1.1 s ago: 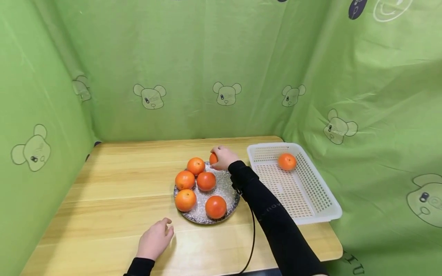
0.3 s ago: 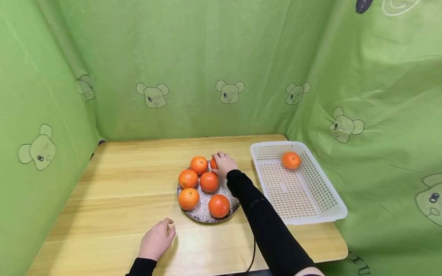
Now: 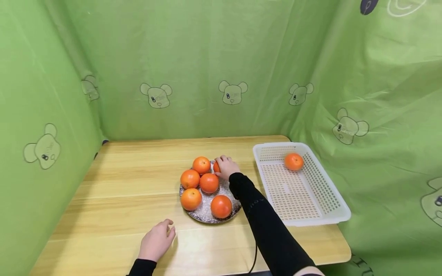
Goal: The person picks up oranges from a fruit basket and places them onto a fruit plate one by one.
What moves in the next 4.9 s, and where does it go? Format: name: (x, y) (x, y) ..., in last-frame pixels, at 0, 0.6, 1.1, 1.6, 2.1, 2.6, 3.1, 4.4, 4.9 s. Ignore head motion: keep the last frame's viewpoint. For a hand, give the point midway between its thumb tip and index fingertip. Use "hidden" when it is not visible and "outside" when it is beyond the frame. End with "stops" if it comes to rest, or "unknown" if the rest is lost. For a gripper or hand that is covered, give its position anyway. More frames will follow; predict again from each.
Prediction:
orange: (294, 162) (294, 162) (294, 162) (294, 162) (291, 162) (292, 180) (292, 192) (240, 154) (227, 177)
right hand: (217, 166) (218, 167) (225, 147) (266, 142) (288, 160) (292, 168) (288, 188) (235, 152) (223, 175)

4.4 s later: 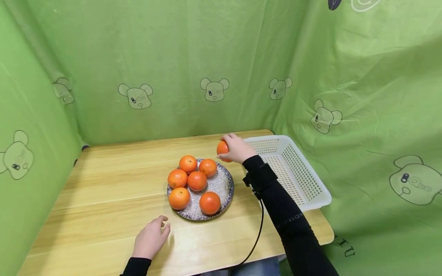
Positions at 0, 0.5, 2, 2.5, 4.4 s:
orange: (225, 150) (214, 174) (216, 183) stops
right hand: (221, 149) (211, 171) (212, 182) (212, 174) (237, 222)

